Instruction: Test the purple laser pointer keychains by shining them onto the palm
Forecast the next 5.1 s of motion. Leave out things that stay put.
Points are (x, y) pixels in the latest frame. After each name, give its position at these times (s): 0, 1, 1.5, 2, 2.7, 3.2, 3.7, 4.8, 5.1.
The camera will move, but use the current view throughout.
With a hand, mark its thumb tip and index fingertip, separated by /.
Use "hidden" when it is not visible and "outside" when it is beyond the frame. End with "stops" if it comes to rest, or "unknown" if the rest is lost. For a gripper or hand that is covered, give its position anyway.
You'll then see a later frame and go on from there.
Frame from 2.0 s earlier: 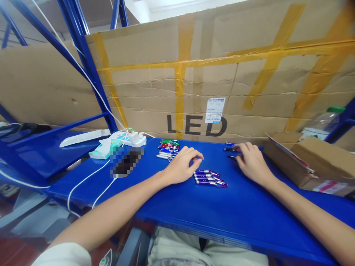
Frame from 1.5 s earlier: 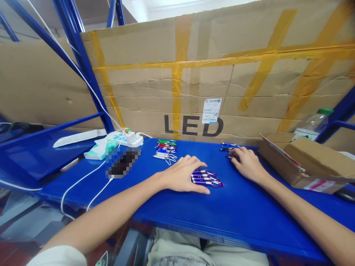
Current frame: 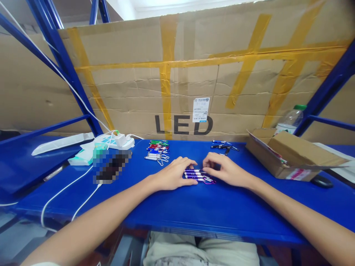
purple laser pointer keychain: (200, 178) (203, 155) (210, 153) (209, 154) (213, 160) (213, 159) (210, 163) stops
left hand: (197, 184)/(199, 167) (185, 148)/(189, 150) (175, 138)/(186, 146) (173, 137)/(185, 144) (169, 136)/(184, 140) stops
right hand: (204, 167)/(207, 169) (206, 158)/(208, 158) (208, 155)/(209, 155) (208, 155)/(204, 159) (208, 161)/(201, 157) (210, 161)/(202, 156) (210, 166)/(202, 162) stops

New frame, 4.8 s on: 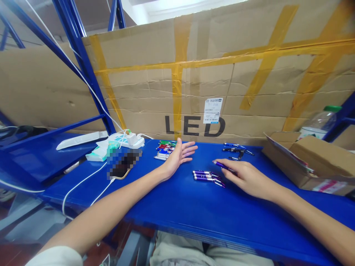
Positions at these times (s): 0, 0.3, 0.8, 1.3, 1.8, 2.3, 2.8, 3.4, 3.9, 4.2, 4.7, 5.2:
purple laser pointer keychain: (222, 166) (221, 165) (220, 165) (221, 166) (216, 175) (204, 183) (163, 169) (168, 167) (172, 166) (172, 166) (172, 166) hidden
purple laser pointer keychain: (205, 178) (205, 178) (205, 178) (205, 178) (205, 178) (205, 178) (207, 186) (211, 177) (218, 170) (216, 167) (218, 171) (220, 172)
left hand: (179, 136)/(197, 142) (179, 136)/(197, 142) (180, 136)/(197, 142) (181, 136)/(198, 142) (212, 173)/(209, 164) (201, 185)/(198, 184) (161, 166)/(160, 167) (163, 166)/(162, 167) (171, 161)/(171, 162) (193, 160)/(191, 162) (180, 138)/(192, 147) (172, 134)/(190, 142)
right hand: (221, 169)/(212, 163) (221, 169)/(211, 163) (221, 170)/(211, 164) (221, 170)/(211, 165) (212, 177)/(208, 172) (209, 185)/(206, 171) (208, 187)/(205, 186) (212, 179)/(207, 179) (213, 172)/(214, 173) (214, 168)/(208, 169) (213, 173)/(210, 173) (214, 173)/(213, 174)

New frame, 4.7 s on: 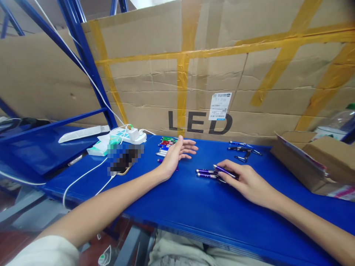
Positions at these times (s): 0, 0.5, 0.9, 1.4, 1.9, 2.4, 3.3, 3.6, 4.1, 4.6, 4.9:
purple laser pointer keychain: (224, 171) (226, 172) (226, 174) (225, 177) (226, 173) (227, 168) (224, 171) (229, 165) (224, 169) (223, 172) (221, 171)
left hand: (184, 134)/(196, 144) (176, 130)/(194, 139) (174, 130)/(194, 140) (176, 130)/(196, 141) (178, 131)/(196, 142) (177, 131)/(198, 142) (177, 130)/(196, 141) (177, 130)/(196, 141) (177, 130)/(196, 141) (176, 129)/(196, 141) (194, 140)/(198, 147)
right hand: (218, 172)/(215, 172) (220, 173)/(218, 174) (220, 175)/(218, 176) (219, 179)/(219, 182) (221, 175)/(217, 173) (222, 170)/(218, 166) (222, 174)/(213, 170) (225, 167)/(216, 161) (223, 172)/(213, 165) (222, 175)/(212, 170) (220, 176)/(211, 171)

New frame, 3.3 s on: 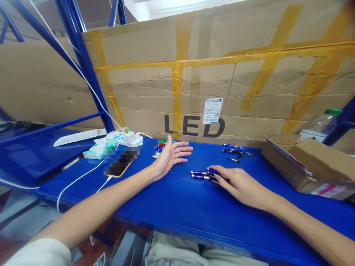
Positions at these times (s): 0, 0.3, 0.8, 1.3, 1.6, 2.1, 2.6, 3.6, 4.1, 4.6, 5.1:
purple laser pointer keychain: (216, 172) (220, 166) (215, 170) (214, 173) (213, 172) (209, 186) (162, 177) (162, 168) (158, 166) (154, 164) (154, 164)
purple laser pointer keychain: (201, 177) (201, 177) (201, 177) (201, 177) (201, 177) (201, 177) (201, 177) (205, 182) (213, 169) stops
left hand: (172, 133)/(190, 144) (171, 133)/(190, 144) (172, 133)/(190, 144) (171, 132)/(190, 143) (187, 142)/(191, 150) (206, 187)/(203, 183) (157, 175)/(157, 175) (159, 165)/(161, 156) (199, 155)/(200, 151) (187, 139)/(193, 145) (182, 137)/(190, 141)
right hand: (214, 175)/(207, 171) (217, 168)/(209, 163) (215, 173)/(206, 166) (214, 176)/(205, 171) (212, 177)/(204, 172) (206, 190)/(202, 190) (208, 182)/(200, 178) (206, 184)/(205, 184) (211, 175)/(208, 171) (214, 170)/(211, 168) (211, 172)/(206, 172)

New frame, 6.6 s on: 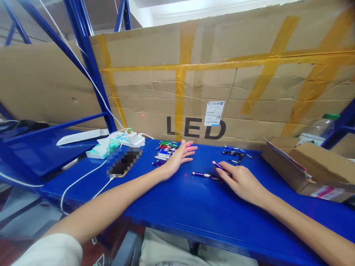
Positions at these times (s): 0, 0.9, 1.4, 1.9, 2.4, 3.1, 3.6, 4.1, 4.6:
purple laser pointer keychain: (220, 168) (222, 166) (219, 167) (218, 167) (218, 167) (216, 170) (217, 168) (211, 176) (205, 181)
left hand: (184, 138)/(195, 141) (186, 140)/(198, 143) (184, 138)/(197, 142) (181, 137)/(193, 139) (181, 136)/(193, 140) (181, 136)/(194, 139) (182, 137)/(193, 139) (210, 176)/(210, 170) (204, 178)/(200, 177)
right hand: (217, 168)/(215, 173) (220, 170)/(213, 165) (220, 171)/(210, 162) (218, 171)/(209, 164) (219, 172)/(209, 164) (217, 175)/(207, 169) (218, 172)/(208, 165) (212, 179)/(212, 179) (211, 179)/(211, 178)

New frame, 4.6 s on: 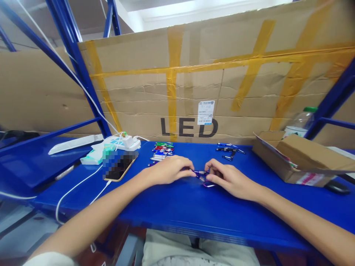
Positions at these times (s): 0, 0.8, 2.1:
purple laser pointer keychain: (200, 177) (157, 169) (153, 165)
left hand: (199, 174)/(195, 174) (154, 170)/(155, 165) (191, 155)/(191, 154)

